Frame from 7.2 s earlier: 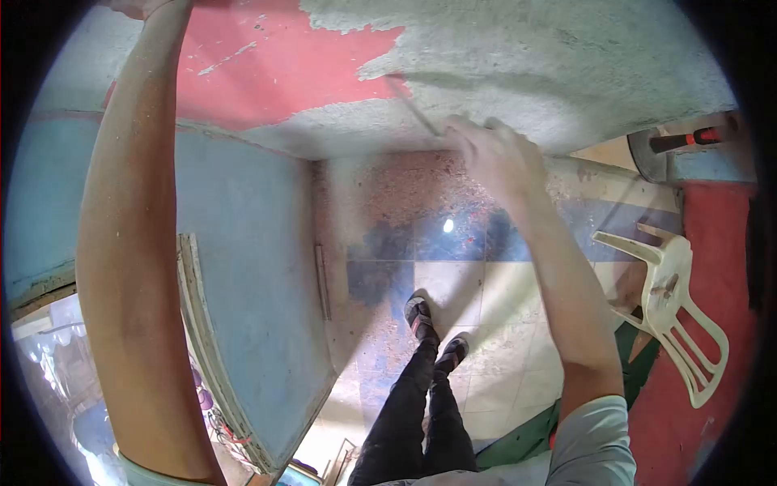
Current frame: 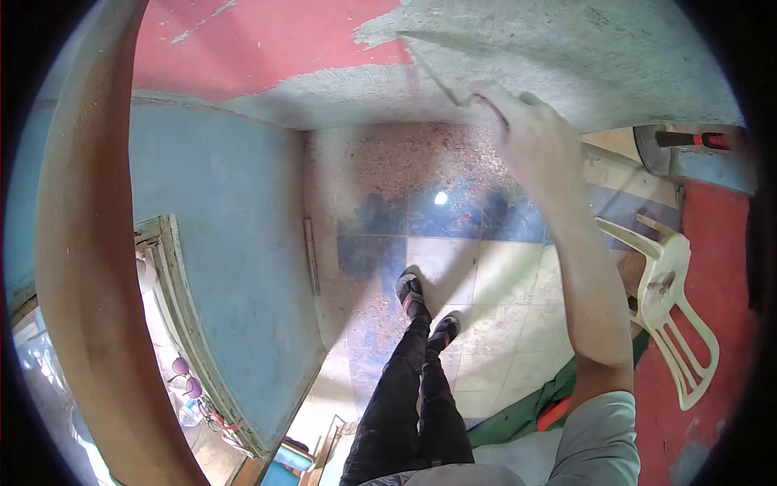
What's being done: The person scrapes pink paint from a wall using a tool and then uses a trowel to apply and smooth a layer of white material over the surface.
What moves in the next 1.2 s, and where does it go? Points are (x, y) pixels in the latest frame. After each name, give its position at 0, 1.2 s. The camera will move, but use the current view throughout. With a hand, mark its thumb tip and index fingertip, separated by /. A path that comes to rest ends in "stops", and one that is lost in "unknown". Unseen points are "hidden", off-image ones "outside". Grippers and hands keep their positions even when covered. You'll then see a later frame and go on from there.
pointed trowel with orange and black handle: (449, 95) (419, 105)
right hand: (497, 106)/(492, 93) (448, 106)/(442, 102)

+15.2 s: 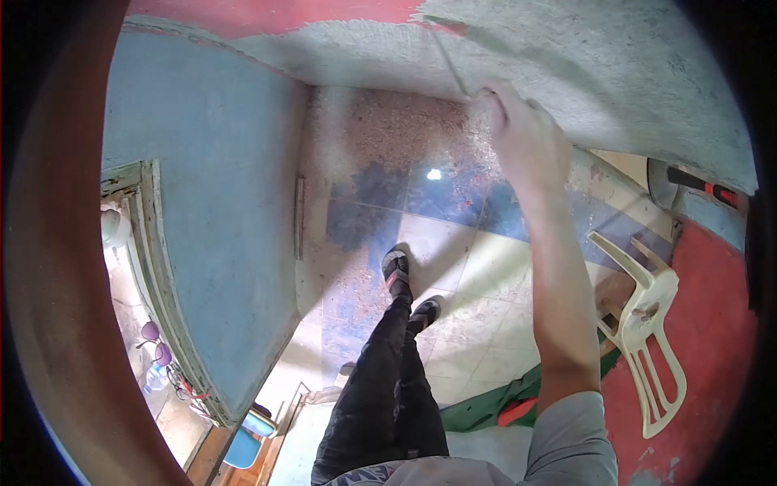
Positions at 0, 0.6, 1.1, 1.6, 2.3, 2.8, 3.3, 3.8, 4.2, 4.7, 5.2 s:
pointed trowel with orange and black handle: hidden hidden (439, 81) (458, 84) (565, 265) (483, 95) (527, 58) (500, 53) (505, 64) (475, 67) (464, 75)

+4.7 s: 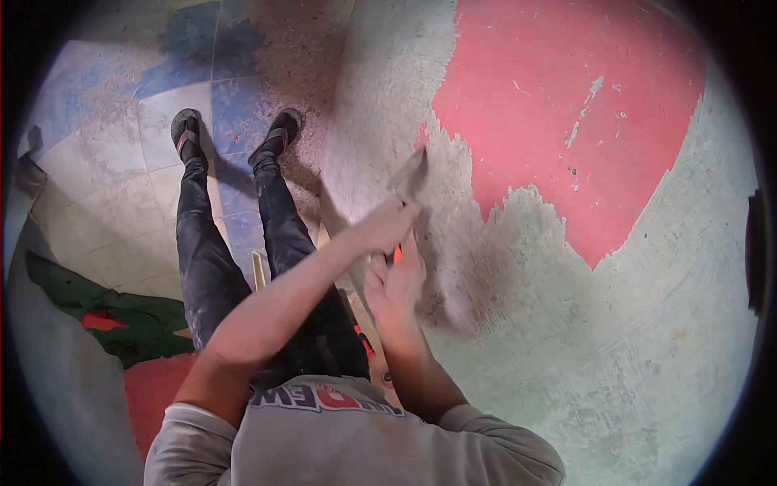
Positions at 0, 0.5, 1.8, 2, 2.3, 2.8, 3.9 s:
pointed trowel with orange and black handle: (406, 190) (398, 180) (404, 187) (405, 185) (397, 173) (408, 189) (392, 183)
left hand: (422, 210)/(410, 221) (417, 199)/(405, 212) (420, 201)/(410, 214) (421, 207)/(411, 218) (417, 192)/(406, 206) (420, 203)/(409, 216) (400, 211)/(398, 226)
right hand: (408, 232)/(396, 234) (403, 218)/(388, 221) (408, 223)/(396, 227) (407, 227)/(395, 232) (402, 210)/(392, 211) (410, 230)/(399, 229) (400, 162)/(389, 161)

